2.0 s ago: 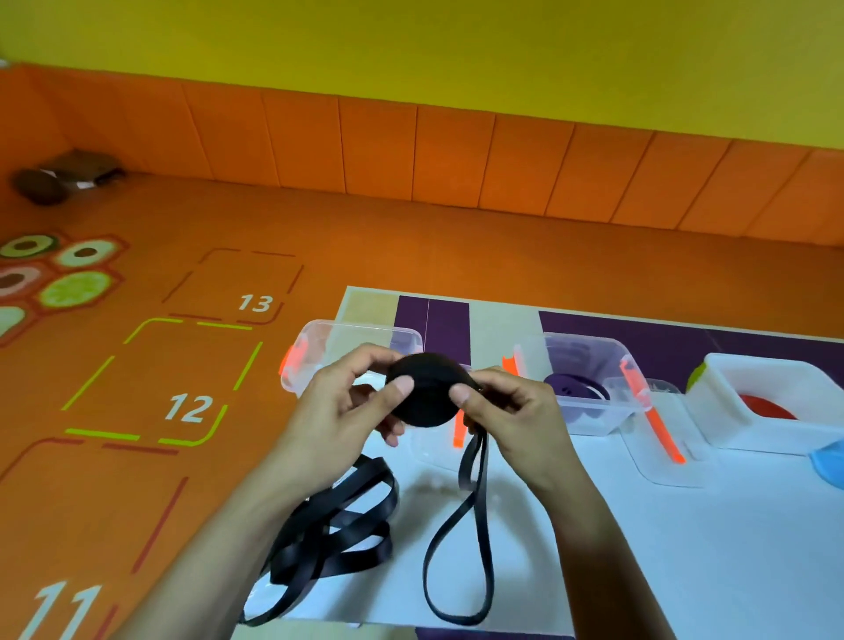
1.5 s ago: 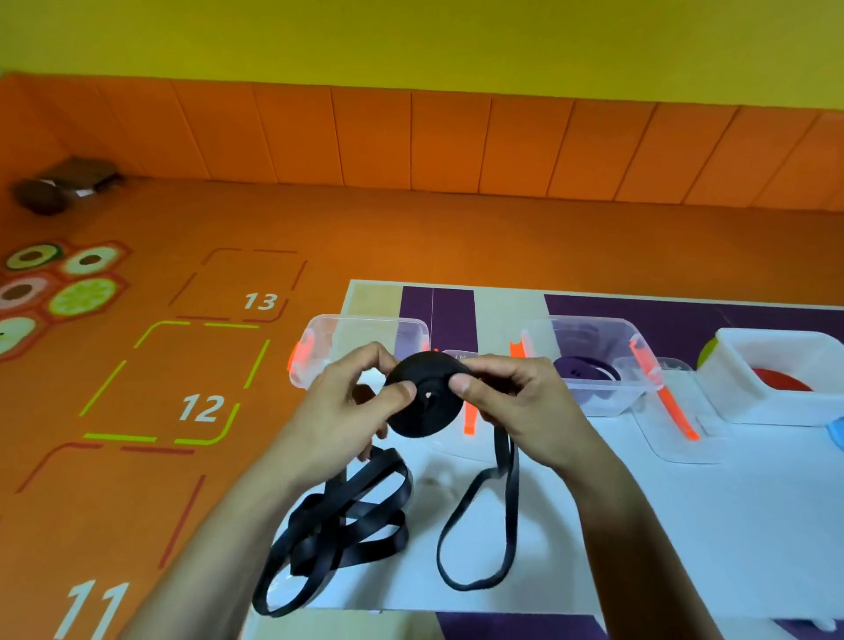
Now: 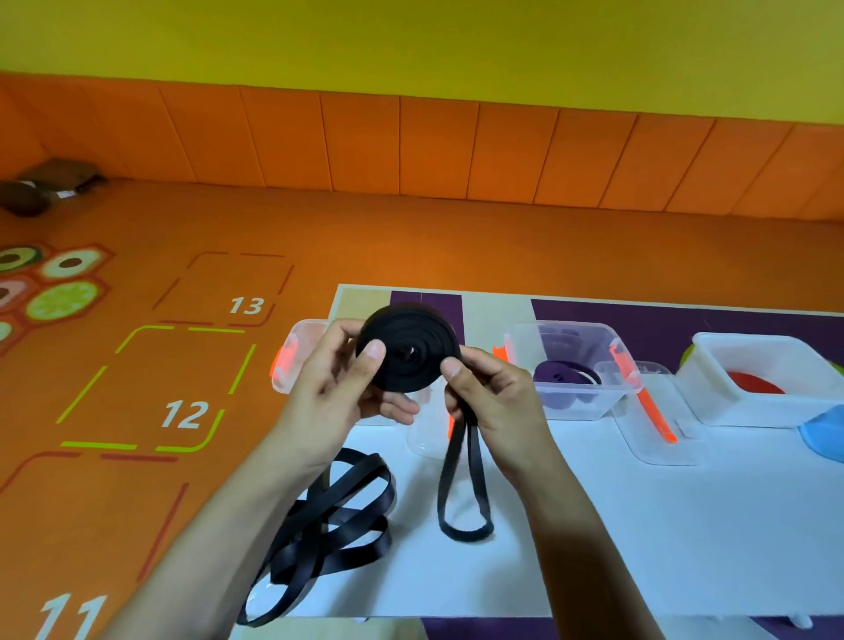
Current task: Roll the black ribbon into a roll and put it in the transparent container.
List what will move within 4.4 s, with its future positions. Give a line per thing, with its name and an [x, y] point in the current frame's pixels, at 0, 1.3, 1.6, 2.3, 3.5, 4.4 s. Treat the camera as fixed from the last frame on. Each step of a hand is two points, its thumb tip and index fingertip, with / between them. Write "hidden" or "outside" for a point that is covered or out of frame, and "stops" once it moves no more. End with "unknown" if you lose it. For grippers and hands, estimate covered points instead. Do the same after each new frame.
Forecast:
black ribbon: [409, 350] [395, 351] [401, 383] [410, 362] [406, 385] [327, 352]
left hand: [384, 343]/[383, 345] [375, 337]/[382, 336] [389, 355]/[387, 346] [392, 357]/[386, 361] [386, 366]/[385, 349] [302, 328]/[307, 327]
right hand: [447, 362]/[434, 356] [436, 354]/[425, 352] [438, 370]/[422, 365] [445, 356]/[435, 354] [432, 366]/[426, 360] [472, 400]/[479, 398]

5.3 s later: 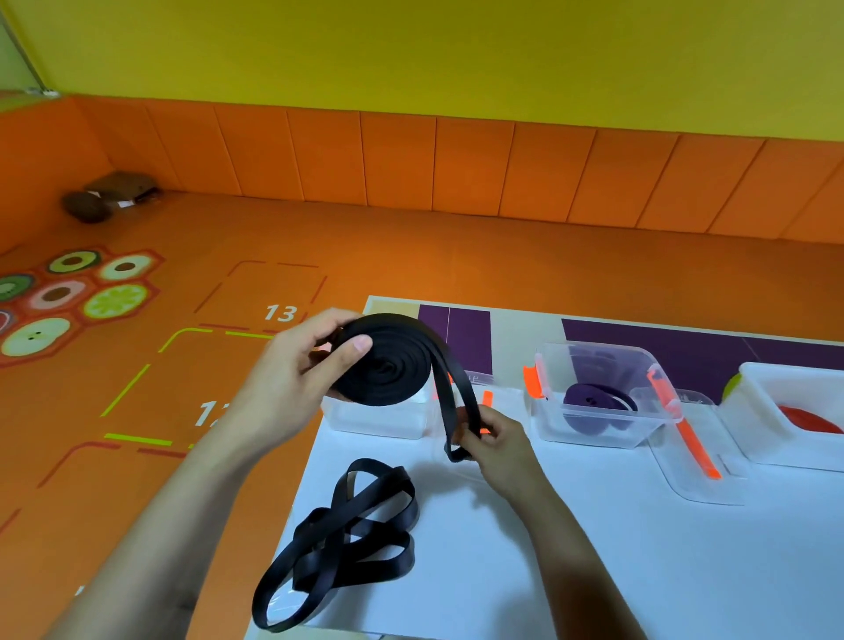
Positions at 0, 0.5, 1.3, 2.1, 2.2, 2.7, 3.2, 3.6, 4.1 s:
black ribbon: [388, 360] [347, 372] [383, 386] [422, 416] [428, 415] [455, 359] [461, 432] [463, 417] [438, 419]
left hand: [362, 337]/[376, 330] [328, 347]/[340, 344] [367, 360]/[381, 357] [412, 398]/[421, 384] [415, 405]/[421, 390] [437, 363]/[433, 352] [455, 412]/[453, 407] [444, 405]/[443, 404] [418, 421]/[419, 421]
right hand: [457, 428]/[451, 421] [490, 439]/[491, 440] [481, 461]/[468, 461] [438, 389]/[436, 383] [441, 385]/[439, 379] [492, 366]/[478, 360] [489, 410]/[482, 408] [506, 413]/[493, 406] [490, 419]/[483, 410]

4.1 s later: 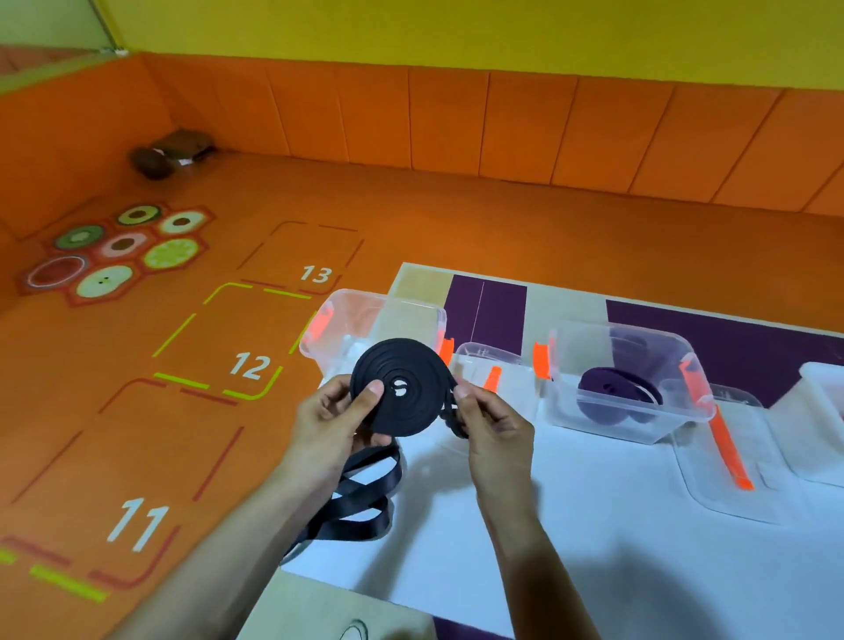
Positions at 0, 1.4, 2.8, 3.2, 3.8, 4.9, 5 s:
black ribbon: [401, 387] [370, 332] [349, 358] stops
black ribbon: [353, 499] hidden [325, 485] [332, 485] [356, 458] [372, 469] [395, 477]
left hand: [378, 386]/[381, 386] [358, 352]/[359, 351] [302, 545]/[316, 487] [305, 531]/[302, 479] [258, 441]/[253, 434] [259, 404]/[263, 405] [276, 411]/[283, 412]
right hand: [460, 393]/[454, 382] [386, 353]/[407, 358] [377, 496]/[382, 467] [389, 481]/[390, 489] [477, 457]/[479, 423] [415, 512]/[419, 518] [468, 524]/[469, 517]

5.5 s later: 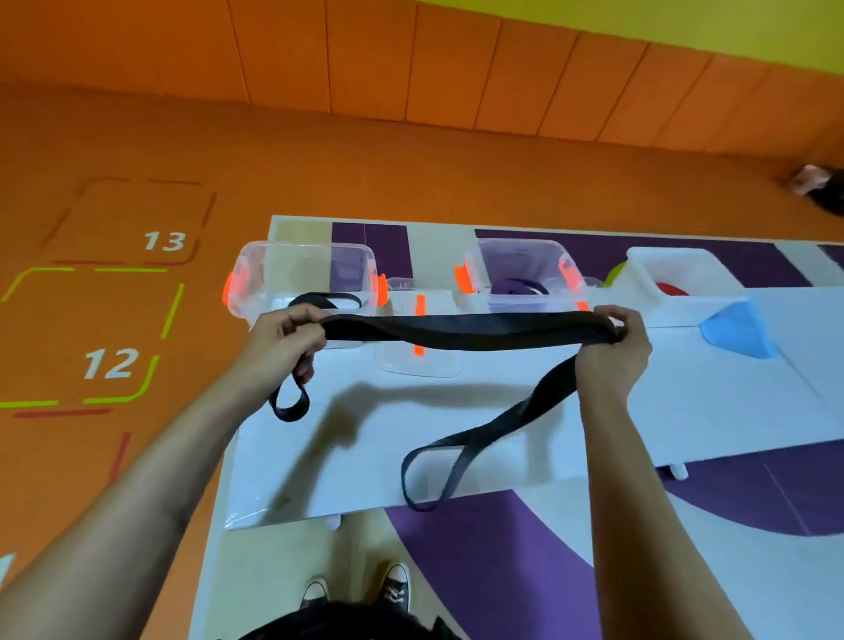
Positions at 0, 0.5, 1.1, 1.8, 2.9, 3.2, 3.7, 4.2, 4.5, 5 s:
black ribbon: [481, 333] [423, 398] [364, 329] [344, 378] [316, 339] [304, 348] [309, 354] [316, 347] [311, 347] [297, 327]
left hand: [319, 341]/[336, 332] [357, 385]/[369, 366] [301, 332]/[290, 316] [346, 324]/[332, 346] [287, 345]/[292, 329] [300, 366]/[304, 334] [295, 358]/[290, 356] [292, 344]/[300, 349] [287, 353]/[296, 354] [286, 336]/[286, 326]
right hand: [599, 353]/[594, 312] [444, 387]/[448, 333] [394, 349]/[385, 344] [345, 390]/[340, 355] [287, 342]/[304, 365] [300, 348]/[316, 382] [299, 362]/[294, 354] [297, 357]/[287, 316] [298, 362]/[294, 351] [300, 339]/[279, 300]

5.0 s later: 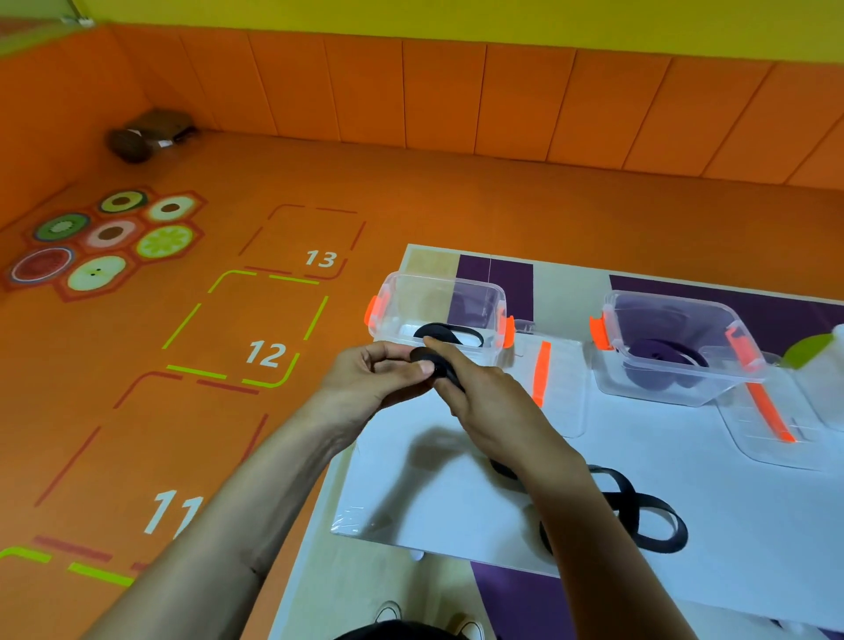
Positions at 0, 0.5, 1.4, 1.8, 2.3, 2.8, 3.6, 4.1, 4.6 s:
black ribbon: [435, 364] [454, 374] [455, 358] [457, 356] [452, 379] [463, 333] [465, 342] [441, 312] [431, 300]
left hand: [425, 372]/[425, 361] [439, 373]/[445, 364] [441, 362]/[447, 336] [450, 358]/[452, 340] [441, 397]/[448, 366] [459, 350]/[448, 317] [450, 359]/[457, 332] [427, 315]/[431, 287] [412, 308]/[415, 279]
right hand: [436, 376]/[423, 335] [442, 382]/[441, 329] [434, 380]/[446, 323] [452, 373]/[452, 345] [447, 402]/[447, 370] [472, 360]/[473, 326] [453, 362]/[457, 331] [477, 370]/[475, 344] [586, 351]/[590, 312]

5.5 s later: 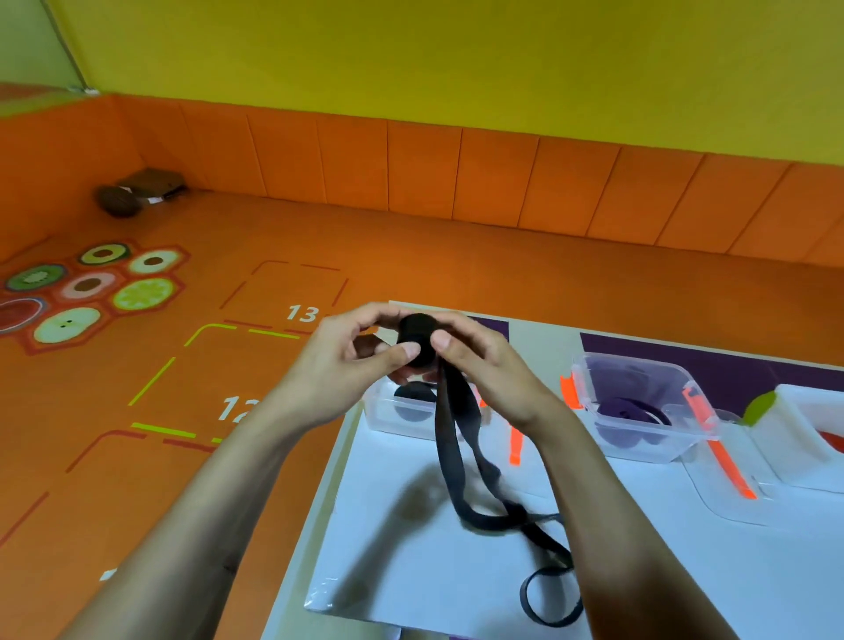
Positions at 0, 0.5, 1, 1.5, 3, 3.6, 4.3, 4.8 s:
black ribbon: [421, 340] [414, 239] [414, 327] [404, 348] [418, 359] [378, 332] [382, 343] [403, 337]
left hand: [412, 349]/[415, 321] [394, 254]/[397, 229] [400, 333]/[408, 320] [396, 354]/[392, 332] [403, 345]/[407, 337] [377, 331]/[380, 319] [390, 336]/[389, 333] [409, 335]/[405, 327]
right hand: [433, 336]/[417, 330] [420, 259]/[431, 223] [415, 334]/[412, 324] [413, 360]/[406, 348] [414, 385]/[414, 375] [458, 498]/[456, 492] [589, 620]/[579, 612] [693, 578]/[695, 570]

